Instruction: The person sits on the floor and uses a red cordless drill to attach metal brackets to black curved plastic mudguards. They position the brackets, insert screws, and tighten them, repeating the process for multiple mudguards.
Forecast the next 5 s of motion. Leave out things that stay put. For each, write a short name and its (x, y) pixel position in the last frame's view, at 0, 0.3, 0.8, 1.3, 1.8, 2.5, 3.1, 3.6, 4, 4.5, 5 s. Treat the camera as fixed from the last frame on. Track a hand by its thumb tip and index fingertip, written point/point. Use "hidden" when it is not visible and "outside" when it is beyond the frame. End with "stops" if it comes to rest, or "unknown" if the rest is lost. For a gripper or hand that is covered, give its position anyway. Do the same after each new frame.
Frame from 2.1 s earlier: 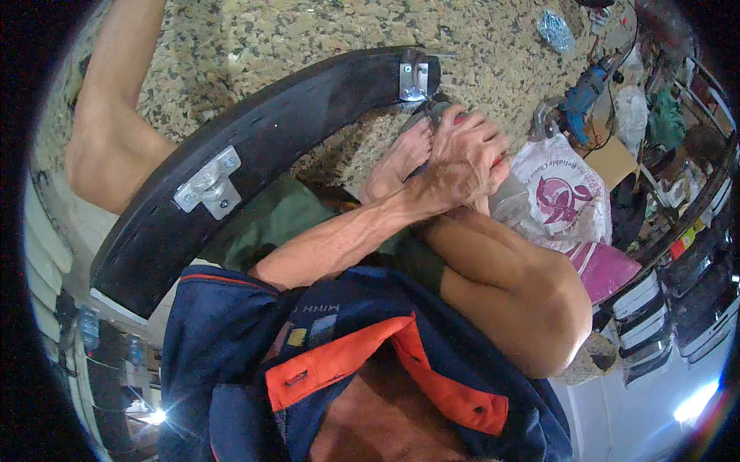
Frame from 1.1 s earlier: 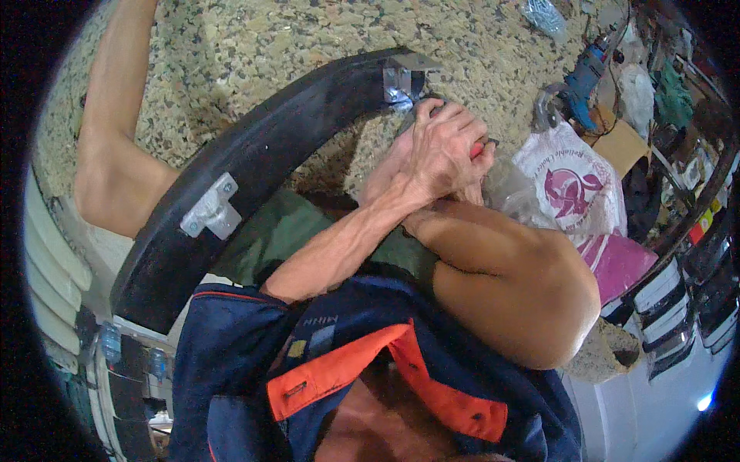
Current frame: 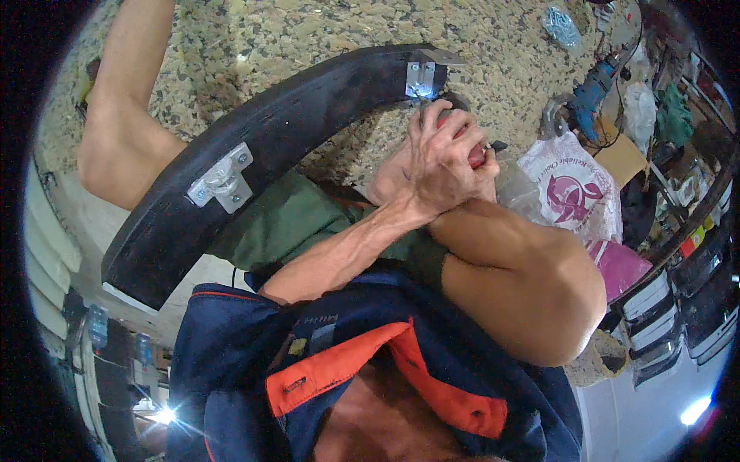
red cordless drill: (473, 150) (478, 142) (483, 133) (482, 136) (500, 134) (438, 64) (454, 70) (483, 163) (533, 147) (537, 97) (528, 94)
black curved mudguard with two brackets: (264, 136) (264, 136) (264, 136) (264, 136) (264, 136) (264, 136) (264, 136) (267, 132) (270, 127) (251, 97) outside
left hand: (489, 157)/(479, 143) (488, 152)/(479, 143) (487, 146)/(477, 137) (484, 151)/(474, 136) (517, 155)/(505, 123) (535, 95)/(518, 90) (531, 89)/(516, 86) (524, 84)/(509, 79) (400, 113)/(393, 81) (297, 135)/(320, 61) outside
right hand: (460, 275)/(443, 254) (462, 257)/(443, 237) (472, 244)/(453, 223) (475, 250)/(456, 228) (452, 273)/(434, 249) (445, 213)/(424, 183) (435, 103)/(428, 86) (453, 116)/(450, 97) (490, 130)/(499, 106) (512, 89)/(524, 84) (546, 53)/(556, 54)

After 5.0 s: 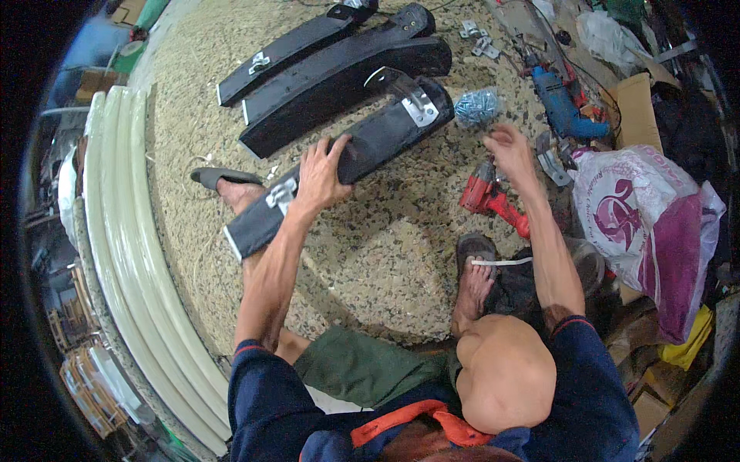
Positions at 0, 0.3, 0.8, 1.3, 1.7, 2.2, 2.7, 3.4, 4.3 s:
black curved mudguard with two brackets: (338, 159) (346, 139) (339, 141) stops
black curved mudguard: (330, 60) (330, 60) (330, 60) (338, 61) (325, 38) (328, 184) (337, 272) (341, 262) (357, 266)
black curved mudguard: (341, 88) (341, 88) (341, 88) (348, 88) (342, 62) (365, 243) (372, 304) (379, 303) (389, 310)
left hand: (347, 190)/(345, 136) (352, 161)/(355, 116) (242, 120)/(240, 133) (247, 118)/(253, 127) (232, 112)/(238, 111) (213, 322)/(211, 314) (262, 372)/(258, 368) (278, 359)/(269, 357) (279, 370)/(266, 370)
right hand: (484, 142)/(498, 125) (454, 129)/(464, 116) (418, 42)/(447, 17) (423, 31)/(429, 10) outside (478, 167)/(485, 92) (438, 218)/(431, 175) (434, 202)/(430, 164) (456, 135)/(457, 125)

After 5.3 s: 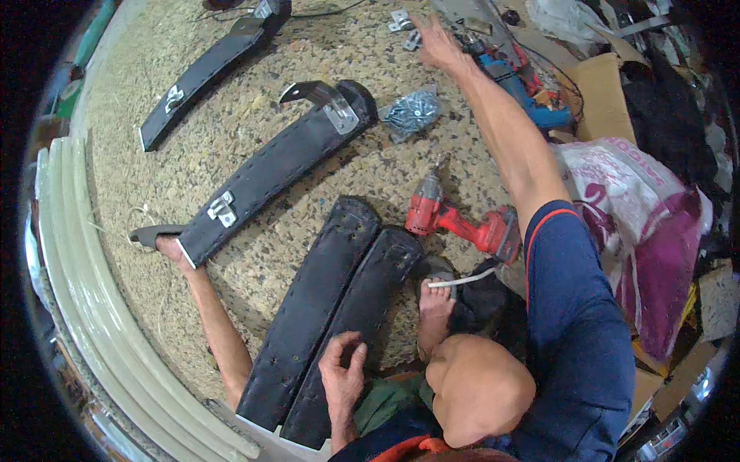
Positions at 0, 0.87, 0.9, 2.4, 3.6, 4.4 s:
silver T-shaped metal bracket: (400, 21) (360, 297) (358, 304) (290, 358) (294, 352) (291, 352)
silver T-shaped metal bracket: (413, 40) (380, 341) (379, 346) (371, 295) stops
small silver screw: hidden hidden hidden (407, 127) (293, 358) (292, 357)
left hand: (362, 348)/(357, 337) (356, 312)/(355, 300) (350, 318)/(352, 308) (297, 374)/(278, 362) (298, 371)/(268, 354) (297, 370)/(267, 355)
right hand: (423, 43)/(419, 19) (404, 329)/(369, 321) (403, 337)/(369, 328) (398, 108)/(399, 100) (311, 352)/(298, 352) (308, 354)/(299, 352)

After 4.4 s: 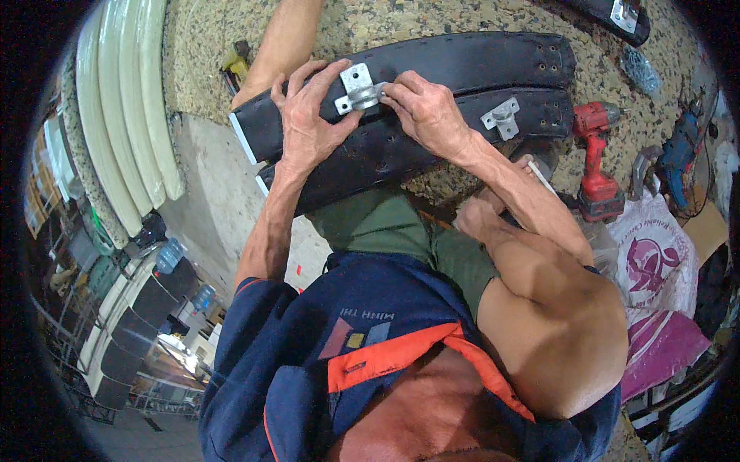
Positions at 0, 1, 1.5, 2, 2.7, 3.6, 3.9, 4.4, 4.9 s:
silver T-shaped metal bracket: (361, 91) (362, 94) (356, 95) (357, 97) (363, 95) (364, 93) (354, 96) (350, 101) (362, 95)
small silver screw: hidden hidden hidden hidden (634, 76) (367, 66) (351, 74) (347, 75) (357, 79)
left hand: (355, 113)/(349, 66) (355, 112)/(353, 67) (346, 115)/(348, 69) (341, 118)/(345, 67) (350, 117)/(346, 65) (352, 113)/(345, 63) (351, 113)/(344, 65) (343, 116)/(336, 65) (344, 113)/(339, 63)
right hand: (392, 105)/(388, 95) (387, 103)/(392, 97) (393, 114)/(391, 107) (619, 59)/(624, 62) (639, 67)/(638, 67) (377, 70)/(378, 62) (365, 89)/(364, 80) (361, 93)/(360, 85) (587, 46)/(599, 50)

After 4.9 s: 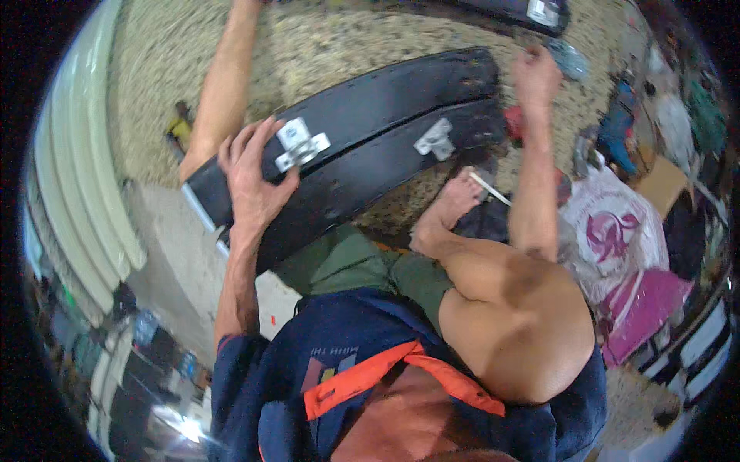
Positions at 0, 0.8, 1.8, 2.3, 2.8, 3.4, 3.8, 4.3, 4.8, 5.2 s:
silver T-shaped metal bracket: (435, 140) (435, 140) (435, 140) (435, 140) (440, 139) (321, 200) (322, 192) (325, 189) stops
small silver screw: hidden hidden hidden hidden (579, 100) (487, 147) (363, 216) (333, 192) (329, 192) (336, 191)
left hand: (287, 165)/(275, 118) (292, 166)/(274, 116) (283, 167)/(275, 156) (284, 171)/(284, 161) (441, 162)/(441, 133) (314, 206)/(312, 186) (318, 197)/(308, 184) (320, 195)/(311, 182) stops
right hand: (510, 50)/(521, 50) (309, 167)/(297, 158) (400, 82)/(406, 84) (543, 47)/(552, 47) (586, 89)/(589, 85) (667, 296)/(681, 278) (373, 197)/(373, 187) (343, 178)/(340, 169) (339, 176)/(339, 169) (400, 164)/(408, 153)

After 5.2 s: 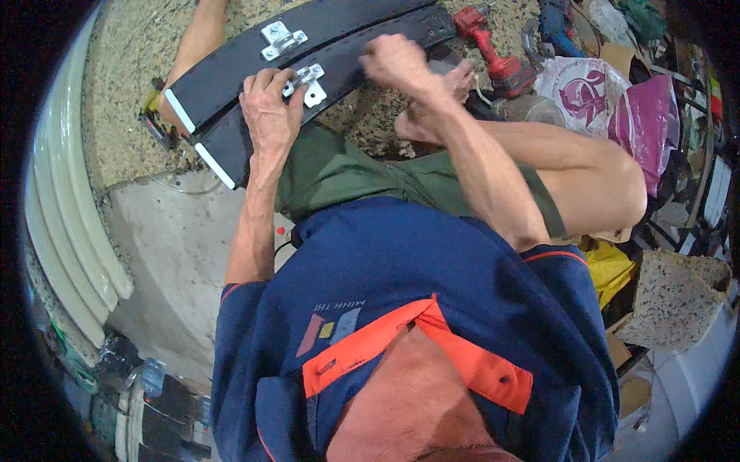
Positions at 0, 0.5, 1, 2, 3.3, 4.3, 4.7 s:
left hand: (302, 88)/(293, 73) (304, 85)/(294, 69) (303, 83)/(293, 68) (295, 104)/(286, 84) (298, 99)/(289, 82) (284, 115)/(280, 88) (289, 117)/(277, 75)
right hand: (370, 65)/(376, 59) (430, 66)/(433, 73) (420, 133)/(425, 130) outside (322, 101)/(321, 90) outside outside

